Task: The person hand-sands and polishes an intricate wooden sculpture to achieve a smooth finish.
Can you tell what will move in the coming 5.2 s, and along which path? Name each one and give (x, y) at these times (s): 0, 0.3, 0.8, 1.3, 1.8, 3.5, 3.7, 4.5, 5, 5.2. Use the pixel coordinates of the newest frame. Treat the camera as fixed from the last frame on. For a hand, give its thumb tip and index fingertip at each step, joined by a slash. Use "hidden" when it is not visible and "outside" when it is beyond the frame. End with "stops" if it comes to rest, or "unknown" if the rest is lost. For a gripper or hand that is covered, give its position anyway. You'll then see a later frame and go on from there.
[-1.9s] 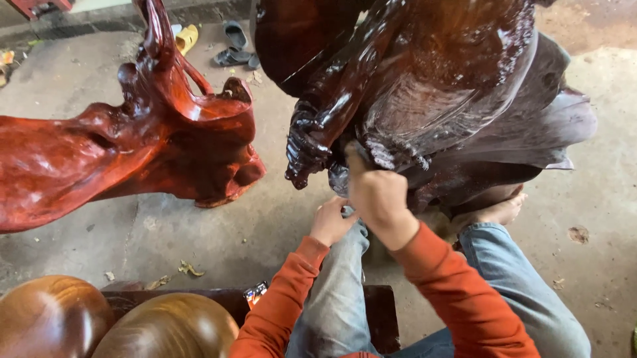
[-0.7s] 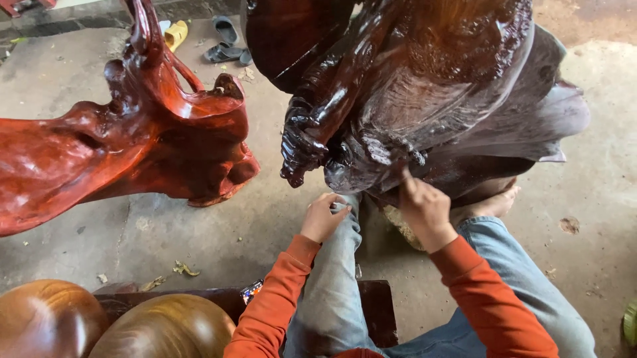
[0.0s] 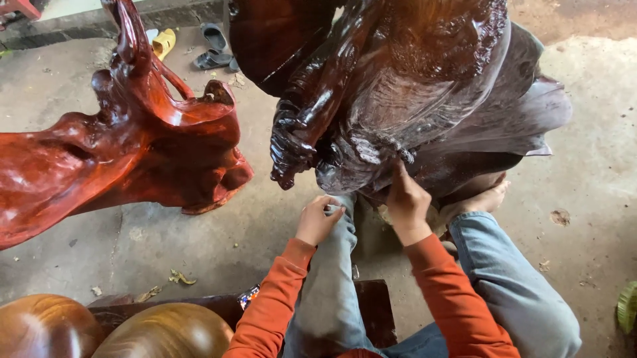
small gray sandpaper piece: (395, 162) (382, 170) (352, 178) (353, 176) (356, 181) hidden hidden (375, 165) (374, 164) (364, 168)
left hand: (342, 211)/(338, 208) (340, 212)/(335, 209) (338, 210)/(333, 207) (337, 209)/(333, 207) (334, 208)/(331, 205) (376, 262)/(374, 246) (373, 265)/(369, 251) (370, 270)/(367, 256) (367, 268)/(364, 256) (366, 271)/(362, 261)
right hand: (399, 174)/(396, 159) (381, 181)/(379, 160) (364, 189)/(353, 176) (368, 185)/(351, 178) (357, 177)/(344, 172) (385, 158)/(380, 160) (383, 153)/(377, 151) (387, 157)/(382, 167) (384, 161)/(377, 168) (375, 171)/(368, 178)

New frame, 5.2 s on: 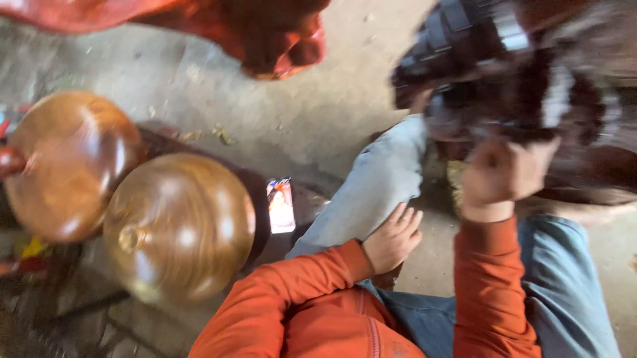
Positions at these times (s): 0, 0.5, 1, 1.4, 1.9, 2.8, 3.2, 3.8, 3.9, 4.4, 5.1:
small gray sandpaper piece: (496, 135) (455, 136) (460, 136) (477, 139) (477, 135) (468, 121) (474, 123) (487, 95) (487, 95) (483, 93) (459, 118)
left hand: (413, 240)/(414, 228) (398, 251)/(408, 235) (386, 192)/(384, 171) (386, 189)/(385, 162) (382, 183)/(383, 159) (386, 186)/(387, 162) stops
right hand: (507, 145)/(493, 148) (474, 132)/(466, 142) (476, 130)/(468, 140) (486, 132)/(473, 136) (484, 134)/(480, 133) (477, 126)/(468, 113) (483, 132)/(476, 119) (484, 122)/(481, 96) (482, 120)/(479, 90) (475, 123)/(473, 93) (466, 137)/(462, 113)

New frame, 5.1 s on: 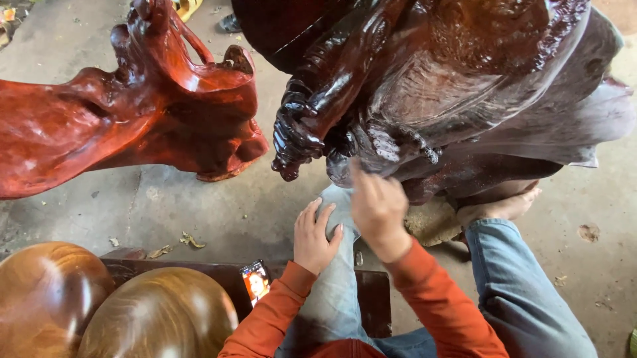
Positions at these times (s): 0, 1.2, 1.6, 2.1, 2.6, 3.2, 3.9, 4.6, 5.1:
small gray sandpaper piece: (354, 162) (340, 171) (345, 171) (353, 210) (324, 194) (325, 183) (326, 171) hidden hidden
left hand: (341, 227)/(333, 206) (342, 230)/(335, 209) (342, 230)/(335, 209) (353, 251)/(350, 225) (326, 196)/(328, 197) (328, 170)/(329, 172) (325, 176)/(327, 171) (334, 182)/(338, 178) (338, 180)/(340, 170)
right hand: (365, 174)/(355, 159) (357, 179)/(344, 177) (359, 179)/(350, 180) (366, 220)/(355, 210) (354, 283)/(335, 253) (362, 284)/(342, 254) (366, 279)/(349, 254) stops

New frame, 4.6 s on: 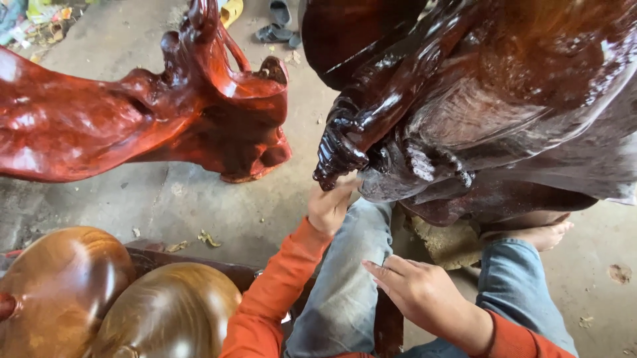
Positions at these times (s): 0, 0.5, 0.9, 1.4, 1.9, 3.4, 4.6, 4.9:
left hand: (356, 188)/(361, 184) (360, 186)/(363, 176) (358, 181)/(365, 174) (353, 194)/(357, 189) (352, 193)/(346, 196) (356, 190)/(348, 190) (378, 191)/(381, 187) (371, 186)/(365, 188)

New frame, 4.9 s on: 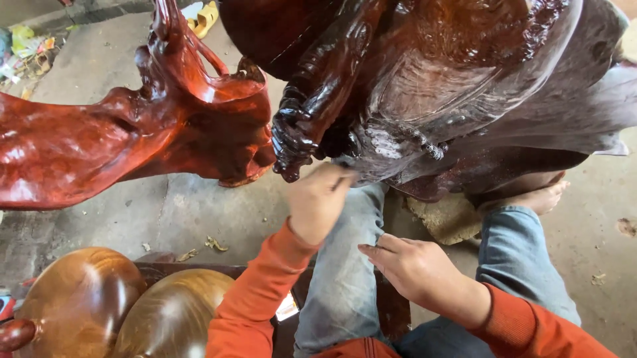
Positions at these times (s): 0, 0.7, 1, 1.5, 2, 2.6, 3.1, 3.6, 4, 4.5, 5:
small gray sandpaper piece: hidden (402, 196) (394, 175) (369, 171) (363, 173) (386, 172) (365, 175) (366, 173) (364, 175) (369, 178) (364, 180)
left hand: (354, 175)/(348, 177) (401, 226)/(402, 203) (358, 211)/(360, 202) (354, 205)/(354, 198) (347, 203)/(345, 196) (345, 202)/(343, 195) (346, 203)/(343, 196) (345, 203)/(341, 196) (342, 203)/(339, 196) stops
right hand: (378, 266)/(361, 246) (405, 202)/(404, 192) (391, 174)/(391, 175) (375, 171)/(371, 171) (379, 176)/(368, 172) (391, 172)/(386, 175) (370, 174)/(365, 175) (372, 171)/(368, 173) (368, 172)/(368, 177) (374, 178)/(373, 182) (365, 177)/(366, 185)

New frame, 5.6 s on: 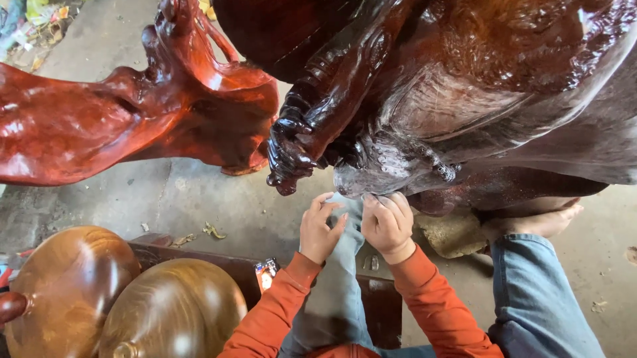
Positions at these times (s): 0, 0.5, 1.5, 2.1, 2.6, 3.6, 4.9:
small gray sandpaper piece: (367, 197) (364, 197) (356, 198) (390, 189) (414, 183) (398, 181) (391, 206)
right hand: (372, 193)/(370, 202) (384, 192)/(380, 198) (362, 196)/(355, 199) (388, 193)/(383, 200) (415, 183)/(413, 192) (401, 179)/(395, 188) (396, 176)/(404, 177)

